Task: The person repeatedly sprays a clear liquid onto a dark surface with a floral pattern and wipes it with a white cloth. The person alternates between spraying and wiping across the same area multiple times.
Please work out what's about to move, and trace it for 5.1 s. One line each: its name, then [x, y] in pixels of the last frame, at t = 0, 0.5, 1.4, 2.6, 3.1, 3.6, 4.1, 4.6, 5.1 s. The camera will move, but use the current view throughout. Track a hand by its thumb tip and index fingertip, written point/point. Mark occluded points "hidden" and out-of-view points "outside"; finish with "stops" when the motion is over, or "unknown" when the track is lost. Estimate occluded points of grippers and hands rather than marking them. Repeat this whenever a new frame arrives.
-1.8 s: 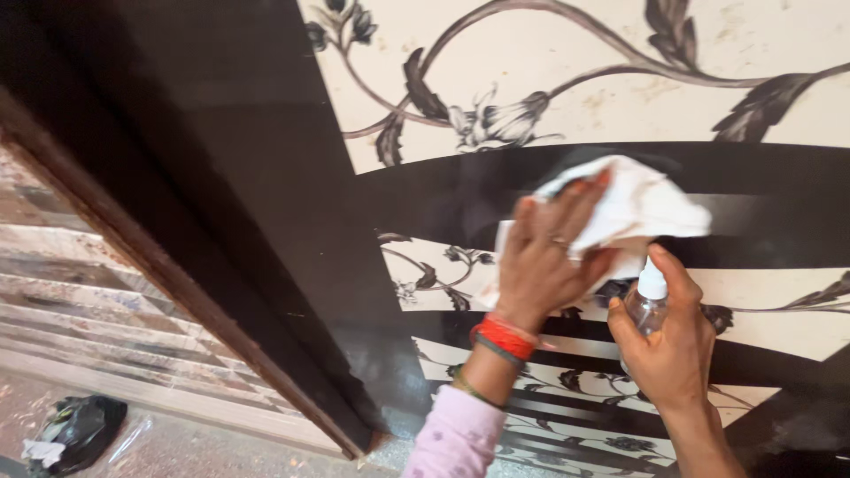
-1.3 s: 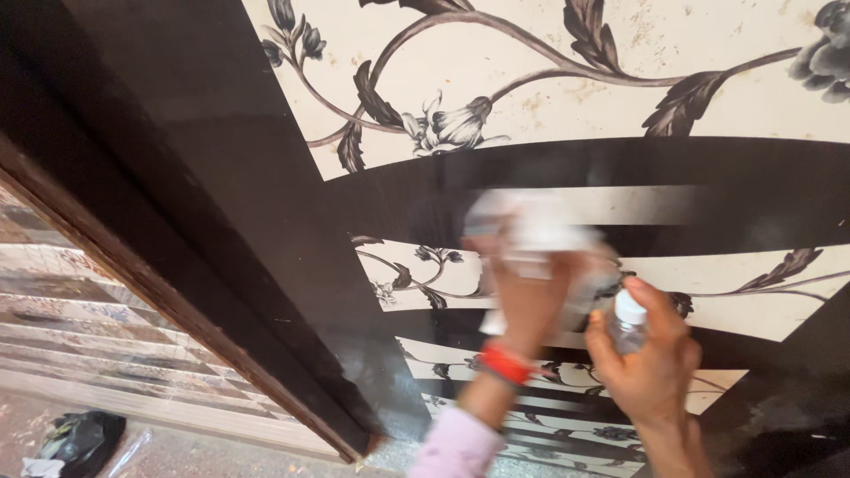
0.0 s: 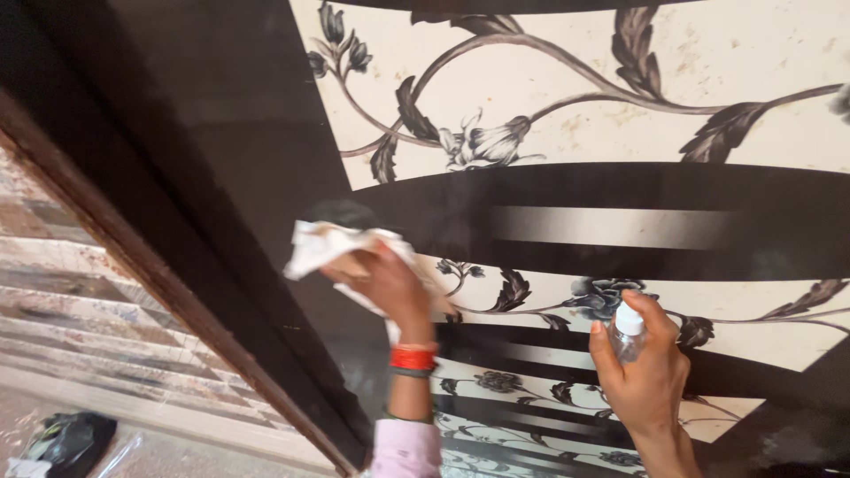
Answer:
white cloth: [352, 252] [485, 223] [534, 174] [568, 315] [637, 337] [390, 308] [295, 280] [411, 201] [350, 240]
clear spray bottle with white nozzle: [627, 336] [832, 329] [800, 341] [715, 351] [584, 367] [518, 363] [521, 329] [456, 344] [342, 295]
left hand: [393, 238]/[348, 227] [527, 245]/[498, 213] [585, 188]/[551, 152] [583, 337]/[588, 298] [604, 339]/[609, 299] [401, 290]/[376, 282] [306, 269]/[300, 272] [415, 225]/[393, 199] [395, 245]/[373, 225]
right hand: [595, 327]/[638, 296] [793, 309]/outside [767, 329]/outside [679, 334]/[738, 306] [556, 363]/[579, 331] [498, 357]/[515, 324] [501, 322]/[520, 295] [440, 341]/[448, 306] [339, 299]/[329, 269]

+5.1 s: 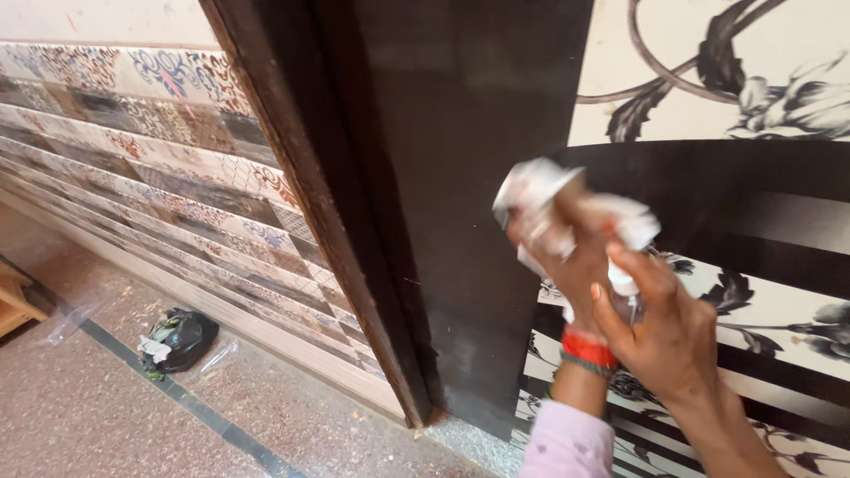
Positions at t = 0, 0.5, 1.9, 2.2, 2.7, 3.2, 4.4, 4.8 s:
white cloth: [564, 215] [457, 255] [705, 165] [528, 136] [650, 73] [434, 261] outside [658, 80]
clear spray bottle with white nozzle: [624, 289] [520, 249] [808, 327] [744, 305] [591, 167] hidden outside outside
left hand: [627, 234]/[604, 203] [519, 233]/[485, 224] [718, 193]/[692, 159] [578, 148]/[519, 121] [562, 116]/[572, 77] [449, 250]/[407, 230] outside [765, 53]/[683, 22]
right hand: [597, 290]/[630, 253] [508, 251]/[501, 199] [748, 308]/[824, 268] [698, 300]/[745, 239] [581, 185]/[577, 111] [487, 170]/[454, 116] outside unknown

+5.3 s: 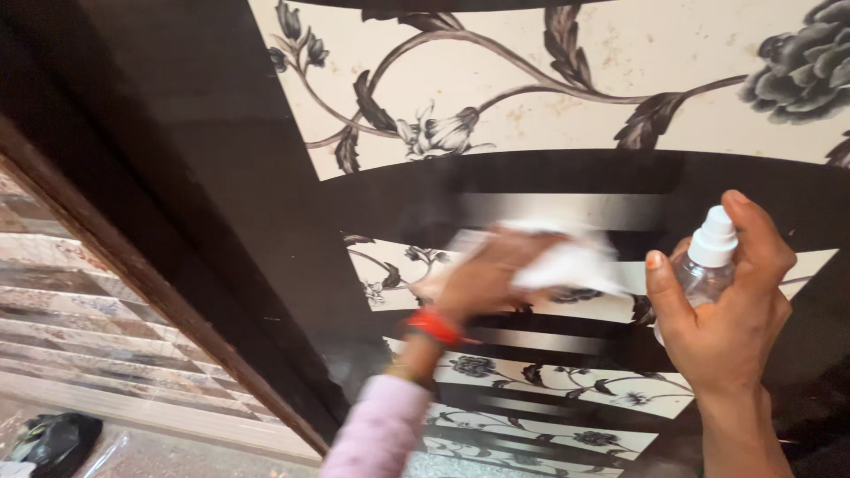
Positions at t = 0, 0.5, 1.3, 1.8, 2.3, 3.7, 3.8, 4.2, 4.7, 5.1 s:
white cloth: [547, 259] [655, 212] [510, 275] [457, 243] [350, 288] [367, 268] [479, 268] [691, 222] [745, 353] [748, 355]
clear spray bottle with white nozzle: [701, 270] [635, 306] [528, 318] [555, 319] [640, 321] [720, 339] [674, 334] [839, 374] outside outside
left hand: [544, 284]/[547, 228] [610, 256]/[629, 209] [507, 312]/[504, 269] [481, 261]/[463, 234] [375, 288]/[334, 284] [406, 255]/[361, 242] [519, 270]/[449, 261] [700, 255]/[673, 205] [746, 377]/[780, 347] [768, 390]/[830, 369]
right hand: [658, 245]/[741, 199] [596, 293]/[648, 253] [507, 313]/[526, 272] [531, 323]/[554, 277] [608, 316]/[650, 279] [688, 324]/[750, 303] [645, 328]/[691, 299] [807, 341]/outside outside outside

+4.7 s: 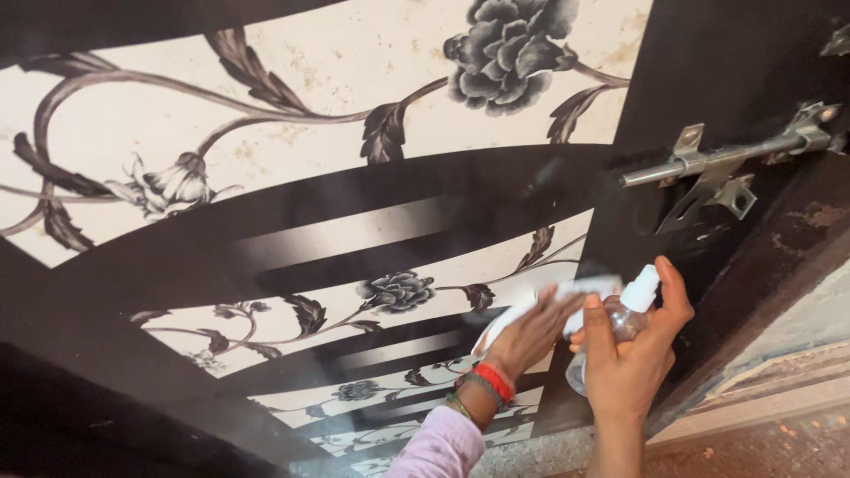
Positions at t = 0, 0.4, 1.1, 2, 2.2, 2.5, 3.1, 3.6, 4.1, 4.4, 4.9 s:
white cloth: [551, 305] [559, 303] [557, 268] [669, 22] [306, 60] [719, 28] [695, 44] [253, 170] [122, 61] [433, 169] [181, 270]
clear spray bottle with white nozzle: [616, 324] [628, 315] [589, 314] [669, 198] [800, 185] [661, 197] [670, 219] [556, 232] [506, 253] [433, 280] [400, 287]
left hand: [557, 326]/[573, 292] [580, 329]/[614, 297] [554, 300]/[573, 254] [644, 44]/[643, 30] outside [682, 60]/outside [696, 69]/outside [335, 155]/[250, 113] [224, 65]/[126, 6] [415, 205]/[409, 163] [259, 247]/[203, 222]
right hand: [591, 300]/[661, 265] [602, 294]/[666, 257] [558, 301]/[615, 254] [633, 181]/[750, 115] [726, 157]/outside [627, 172]/[729, 120] [625, 196]/[732, 123] [511, 216]/[584, 144] [464, 242]/[516, 183] [400, 266]/[437, 215] [371, 275]/[393, 228]

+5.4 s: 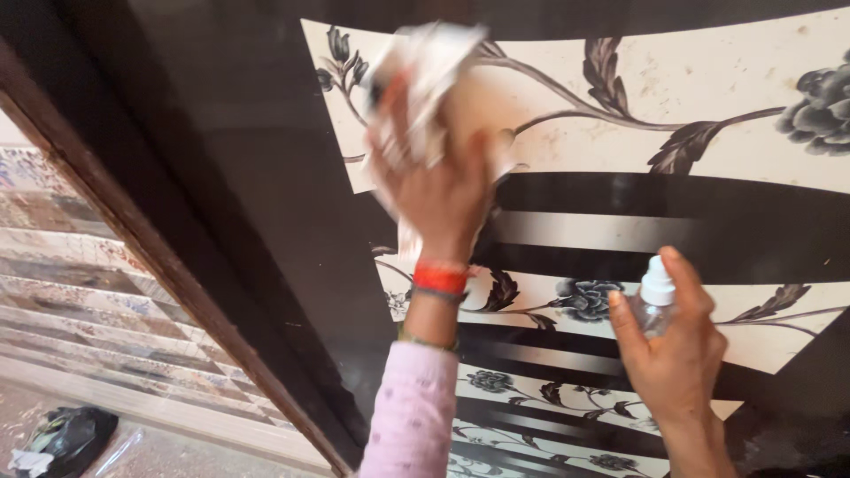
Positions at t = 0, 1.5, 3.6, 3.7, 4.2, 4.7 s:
white cloth: [438, 100] [410, 266] [489, 224] [572, 212] [503, 253] [302, 231]
clear spray bottle with white nozzle: [652, 305] [513, 326] [508, 353] [533, 347] [596, 305] [445, 217]
left hand: [480, 141]/[437, 105] [446, 274]/[424, 245] [513, 254]/[507, 238] [586, 260]/[584, 192] [541, 275]/[518, 237] [343, 223]/[305, 192]
right hand: [613, 298]/[676, 258] [496, 327]/[514, 291] [487, 344]/[502, 309] [512, 340]/[534, 303] [568, 298]/[619, 259] [426, 213]/[442, 170]

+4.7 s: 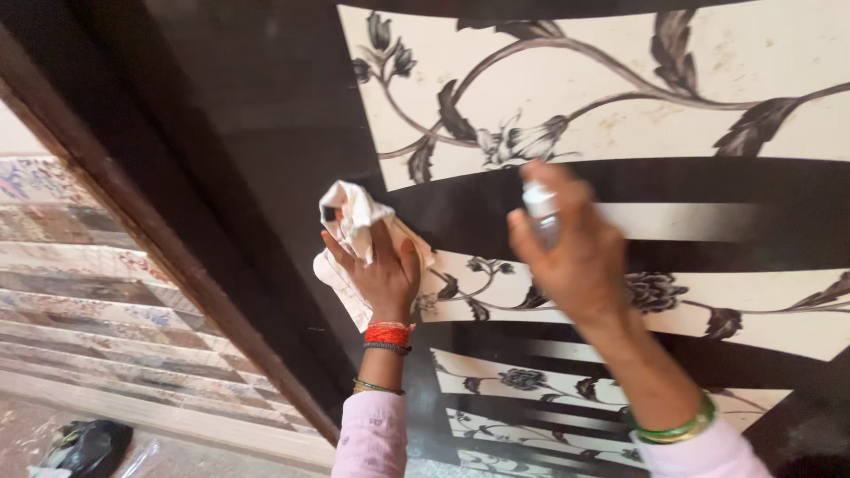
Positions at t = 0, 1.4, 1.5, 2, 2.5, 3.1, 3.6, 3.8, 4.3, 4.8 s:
white cloth: [365, 239] [414, 220] [407, 206] [620, 240] [475, 231] [502, 233] [523, 243] [568, 248] outside outside
clear spray bottle with white nozzle: [543, 219] [473, 209] [607, 188] [491, 198] outside outside outside outside outside outside
left hand: [407, 229]/[367, 197] [484, 223]/[462, 185] [452, 212]/[423, 183] [605, 287]/[600, 243] [518, 228]/[493, 196] [547, 240]/[531, 210] [572, 255]/[553, 227] [615, 249]/[582, 220] outside outside
right hand: [516, 216]/[546, 169] [456, 213]/[476, 169] [574, 179]/[628, 140] [484, 194]/[495, 141] outside outside outside outside outside outside

